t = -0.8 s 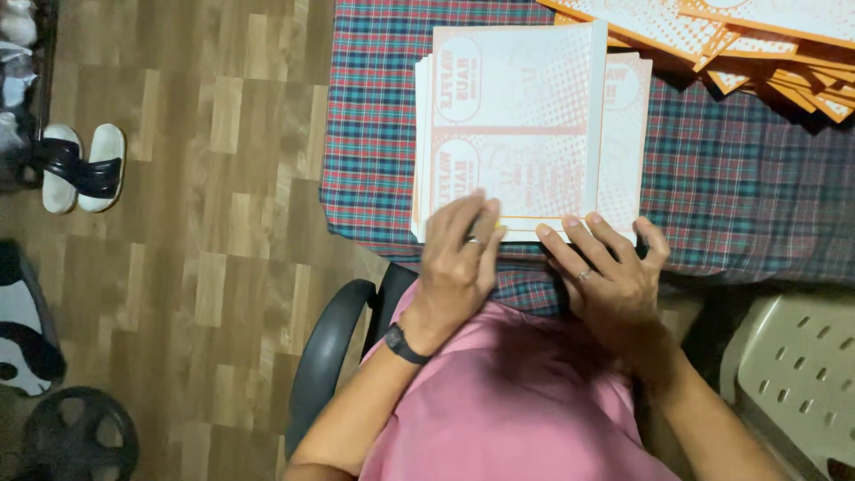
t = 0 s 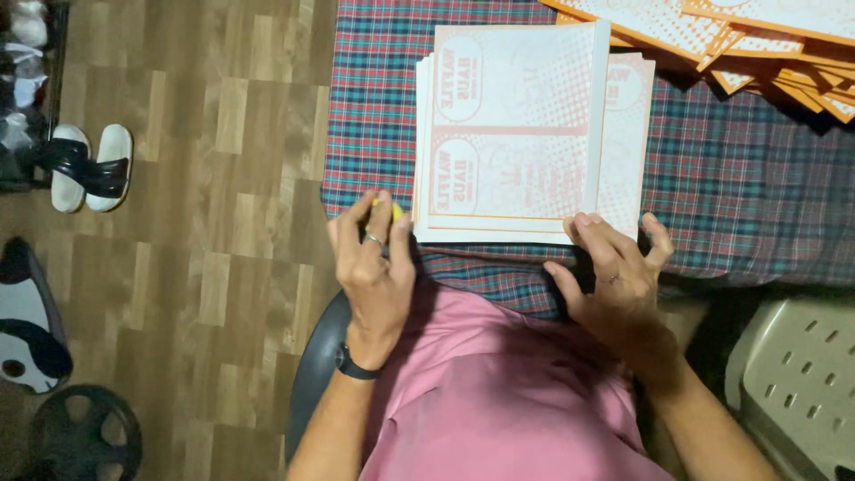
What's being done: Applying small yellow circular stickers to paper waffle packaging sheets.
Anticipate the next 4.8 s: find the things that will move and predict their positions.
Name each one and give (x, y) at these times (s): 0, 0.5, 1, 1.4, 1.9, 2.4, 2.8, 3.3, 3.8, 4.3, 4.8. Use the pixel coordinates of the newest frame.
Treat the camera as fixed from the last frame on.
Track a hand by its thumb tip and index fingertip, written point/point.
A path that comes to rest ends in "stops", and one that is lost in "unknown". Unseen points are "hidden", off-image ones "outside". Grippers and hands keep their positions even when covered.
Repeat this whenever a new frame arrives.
small round yellow cap: (389, 211) (532, 226) (640, 223) (667, 222) (754, 205) stops
orange and white waffle packaging sheet: (517, 130) (517, 130) (517, 130) (498, 139) (487, 151) (518, 261) (546, 295) (535, 276) (523, 287) (532, 282) (584, 136)
left hand: (418, 217)/(403, 196) (519, 254)/(503, 220) (513, 246)/(500, 224) (508, 245)/(479, 227) (556, 247)/(554, 249) (611, 364)/(608, 365) (574, 263)/(576, 222) (544, 239)/(542, 230) (532, 242)/(527, 233) (535, 250)/(531, 246) (565, 215)/(569, 203)
right hand: (545, 263)/(580, 219) (523, 268)/(534, 227) (616, 231)/(637, 233) (658, 224)/(668, 216) (729, 213)/(749, 197) (612, 248)/(616, 232) (599, 264)/(592, 253) (594, 307)/(599, 281) (608, 299)/(606, 291) (589, 304)/(613, 261) (713, 221)/(704, 215)

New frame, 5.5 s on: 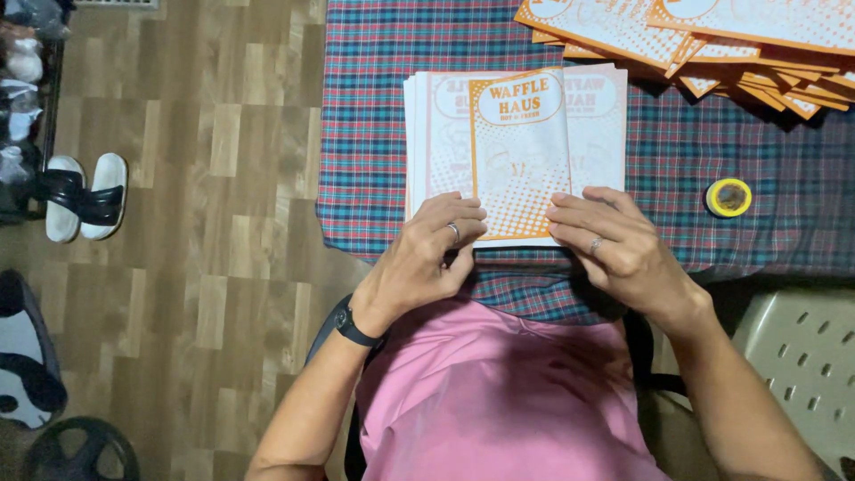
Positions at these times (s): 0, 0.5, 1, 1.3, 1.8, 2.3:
small round yellow cap: (729, 198) (729, 198) (725, 195) (698, 192) (628, 208) (602, 212)
left hand: (473, 242)/(486, 231) (488, 241)/(483, 237) (485, 226)/(493, 224) (488, 226)/(498, 219) (488, 230)/(499, 220) (485, 239)/(529, 222)
right hand: (564, 235)/(547, 230) (566, 240)/(546, 232) (711, 217)/(713, 204) (674, 194)/(693, 172) (608, 220)/(612, 207) (589, 223)/(597, 207)

